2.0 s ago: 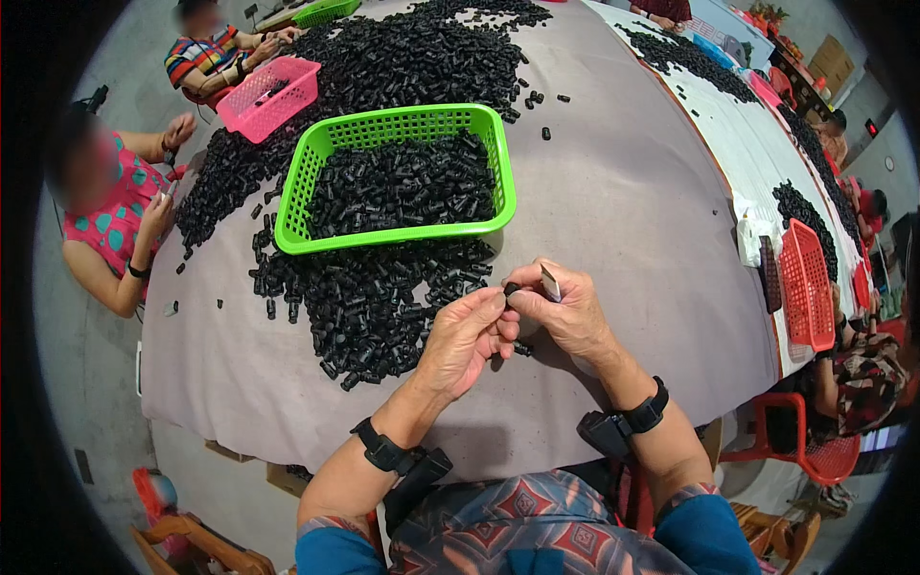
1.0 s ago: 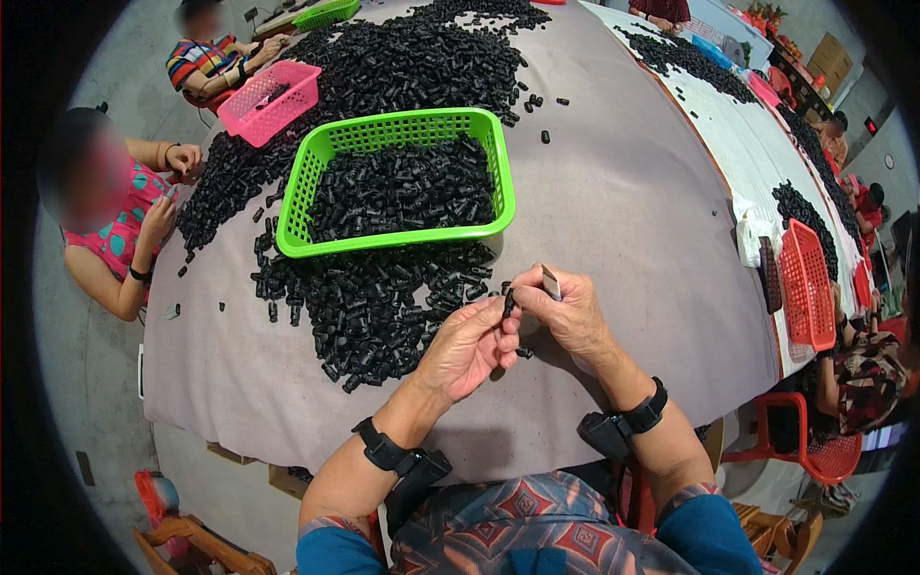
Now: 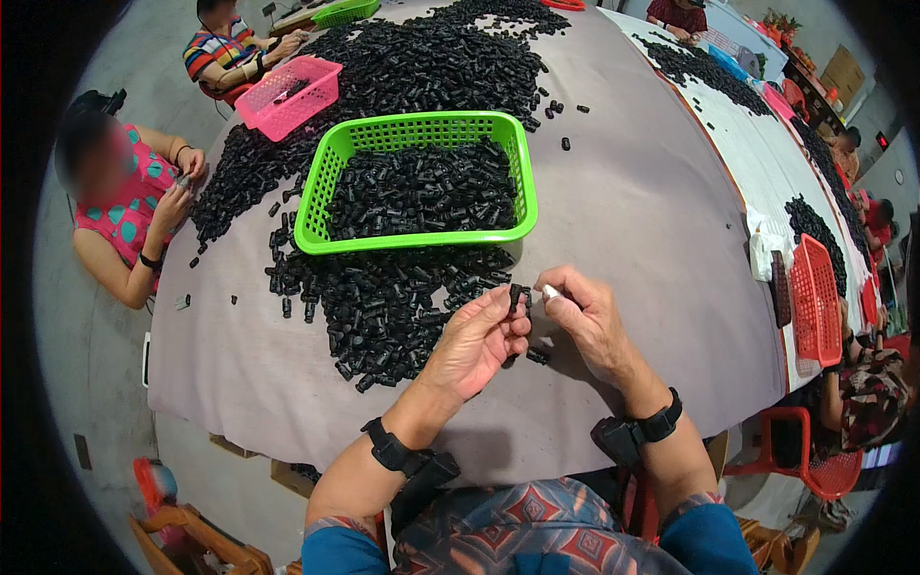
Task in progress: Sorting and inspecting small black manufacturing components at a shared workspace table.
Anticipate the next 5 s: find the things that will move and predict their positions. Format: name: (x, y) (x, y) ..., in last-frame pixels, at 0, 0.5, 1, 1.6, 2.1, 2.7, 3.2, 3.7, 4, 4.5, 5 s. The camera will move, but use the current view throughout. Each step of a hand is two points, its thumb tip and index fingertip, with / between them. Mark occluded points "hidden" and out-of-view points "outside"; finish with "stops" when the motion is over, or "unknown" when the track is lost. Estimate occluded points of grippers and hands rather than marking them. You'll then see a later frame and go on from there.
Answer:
small knife with white taped handle: (552, 293) (533, 306) (566, 271) (533, 307) (581, 263) (558, 297) (540, 193) (541, 353) (564, 325) (552, 301) (553, 312)
small black plastic component: (538, 355) (538, 355) (538, 355) (538, 355) (538, 355) hidden hidden (518, 363) (537, 335) (522, 302) (527, 306)
left hand: (502, 293)/(515, 295) (503, 294)/(513, 296) (508, 298)/(518, 298) (503, 296)/(517, 296) (506, 296)/(518, 298) (516, 304)/(529, 310) (540, 327)/(555, 337) (480, 290)/(495, 312) (489, 290)/(498, 303) (512, 304)/(524, 298) (513, 308)/(527, 308)
right hand: (546, 301)/(543, 290) (529, 312)/(530, 305) (563, 279)/(559, 284) (529, 313)/(532, 306) (576, 271)/(572, 276) (532, 302)/(526, 304) (513, 198)/(525, 204) (535, 372)/(543, 353) (543, 343)/(556, 342) (524, 311)/(536, 314) (523, 319)/(533, 304)

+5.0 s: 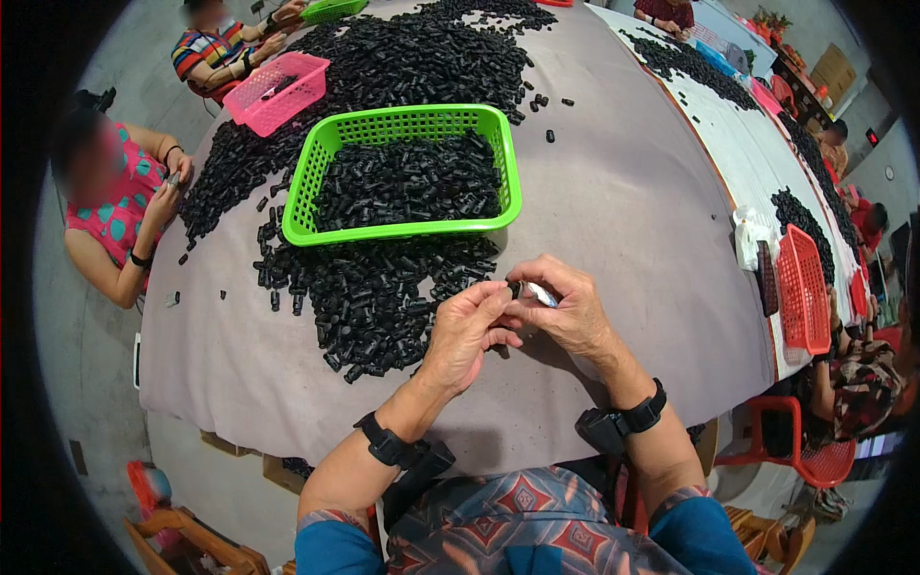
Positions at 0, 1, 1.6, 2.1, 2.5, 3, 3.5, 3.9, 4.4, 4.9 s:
small knife with white taped handle: (540, 295) (558, 275) (559, 274) (557, 278) (555, 279) (529, 287) (522, 293) (544, 268) (527, 295) (557, 255)
right hand: (511, 302)/(521, 287) (523, 286)/(514, 284) (525, 280)/(522, 288) (523, 285)/(522, 290) (524, 287)/(522, 291) (519, 294)/(521, 290) (516, 300)/(520, 294) (541, 278)/(540, 276) (523, 301)/(525, 296) (553, 267)/(551, 271)

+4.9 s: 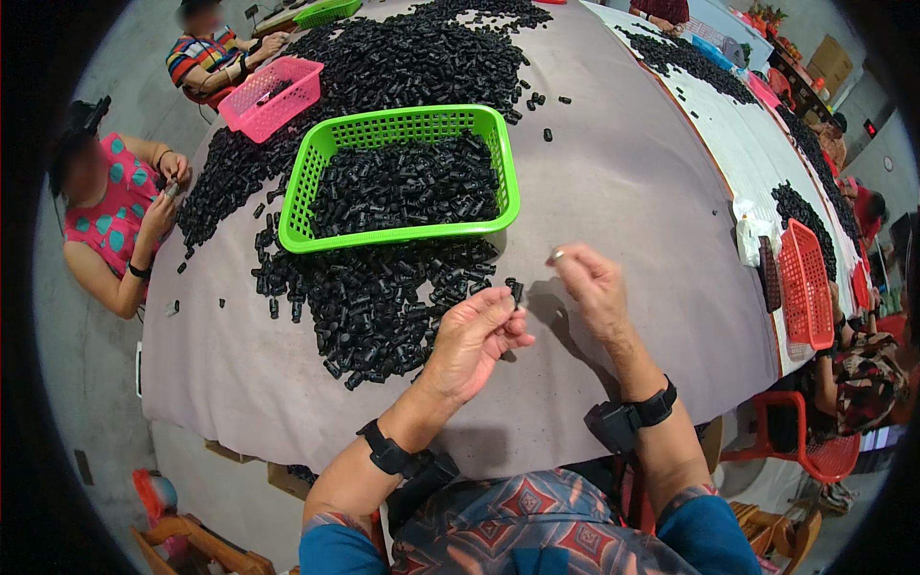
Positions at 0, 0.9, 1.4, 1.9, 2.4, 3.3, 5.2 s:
small knife with white taped handle: (556, 256) (549, 267) (540, 250) (519, 288) (542, 281) (542, 270) (541, 272)
left hand: (504, 301)/(514, 296) (502, 291)/(522, 297) (545, 348)/(547, 350) (542, 350)/(548, 350) (500, 290)/(516, 296) (495, 289)/(510, 300) (501, 294)/(510, 286)
right hand: (553, 269)/(551, 273) (518, 273)/(522, 273) (519, 262)/(521, 256) (522, 297)/(521, 280) (519, 296)/(520, 282) (513, 279)/(509, 282) (511, 280)/(510, 283)

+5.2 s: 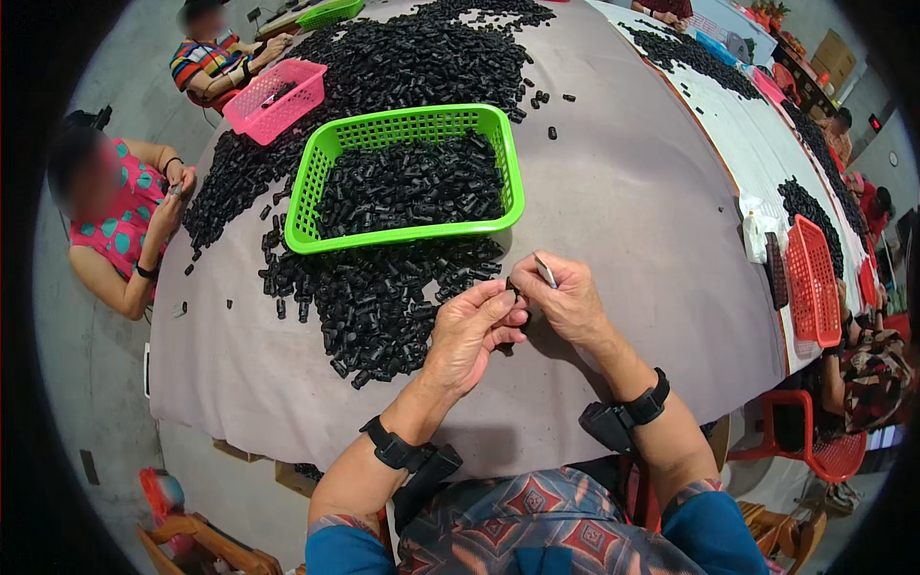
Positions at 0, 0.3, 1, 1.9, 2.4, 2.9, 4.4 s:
small knife with white taped handle: (545, 270) (544, 275) (548, 270) (522, 292) (540, 254) (524, 288) (525, 195)
left hand: (505, 293)/(515, 285) (500, 291)/(512, 286) (500, 288)/(512, 291) (486, 282)/(499, 281) (503, 293)/(520, 296) (486, 280)/(498, 283) (485, 280)/(518, 297)
right hand: (515, 279)/(514, 282) (514, 282)/(512, 281) (518, 275)/(514, 278) (512, 300)/(515, 287) (536, 262)/(534, 264) (517, 295)/(517, 290) (483, 227)/(497, 215)

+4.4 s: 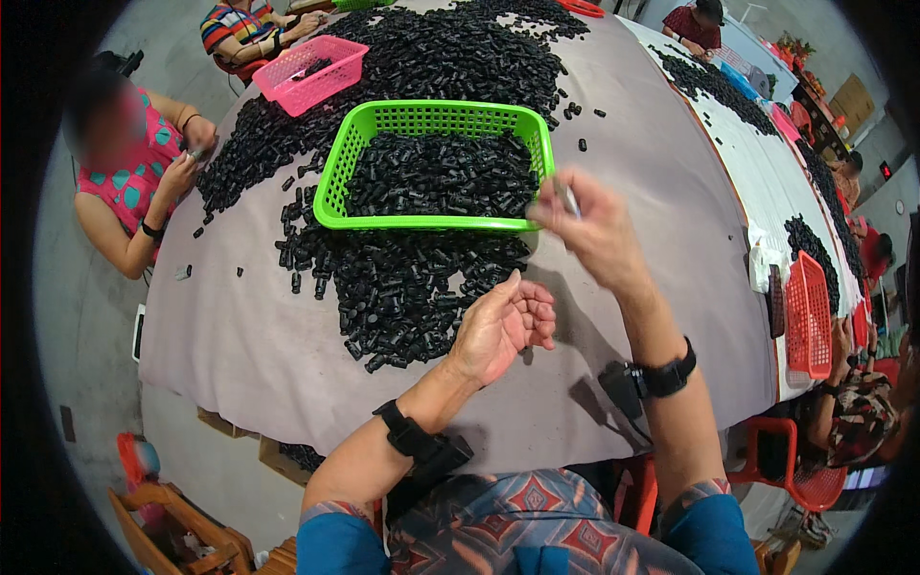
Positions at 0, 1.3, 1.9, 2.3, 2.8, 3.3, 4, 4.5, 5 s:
small knife with white taped handle: (568, 198) (581, 307) (582, 299) (590, 287) (589, 293) (581, 298) (585, 290) stops
small black plastic component: hidden (554, 313) (554, 296) stops
left hand: (515, 276)/(545, 296) (543, 300)/(548, 294) stops
right hand: (524, 223)/(537, 214) (565, 319)/(568, 311) (553, 305)/(552, 297) (562, 291)/(553, 294) (557, 301)/(554, 298) (553, 299)/(552, 292) stops

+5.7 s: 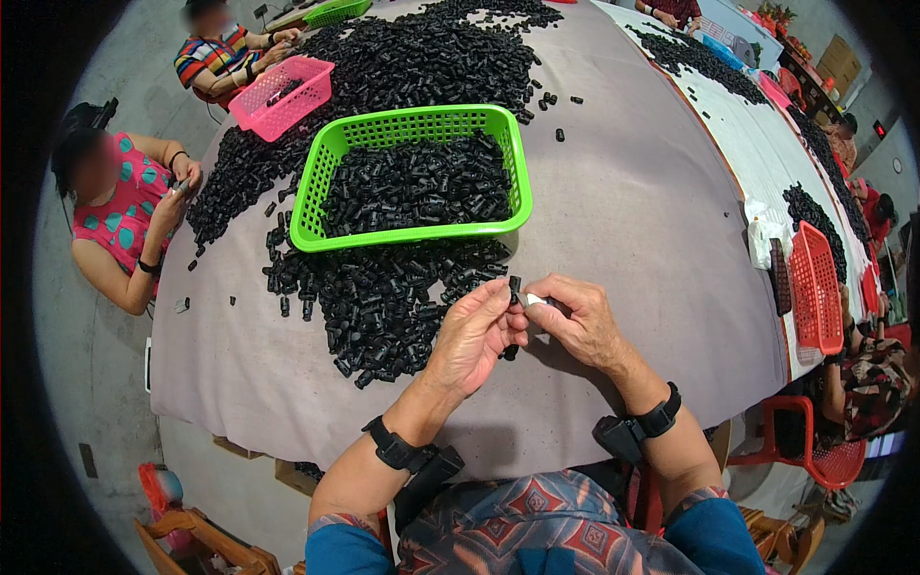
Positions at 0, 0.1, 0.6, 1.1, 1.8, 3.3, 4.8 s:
small knife with white taped handle: (536, 300) (536, 300) (564, 264) (537, 300) (568, 264) (521, 303) (443, 388)
left hand: (503, 289)/(516, 288) (504, 290)/(517, 287) (517, 300)/(529, 301) (502, 289)/(515, 288) (513, 293)/(524, 296) (545, 478)/(571, 462) (526, 516)/(582, 495)
right hand: (530, 306)/(528, 299) (530, 306)/(528, 299) (560, 275)/(558, 278) (534, 306)/(535, 303) (561, 275)/(558, 276) (503, 320)/(517, 309) (457, 395)/(437, 374)

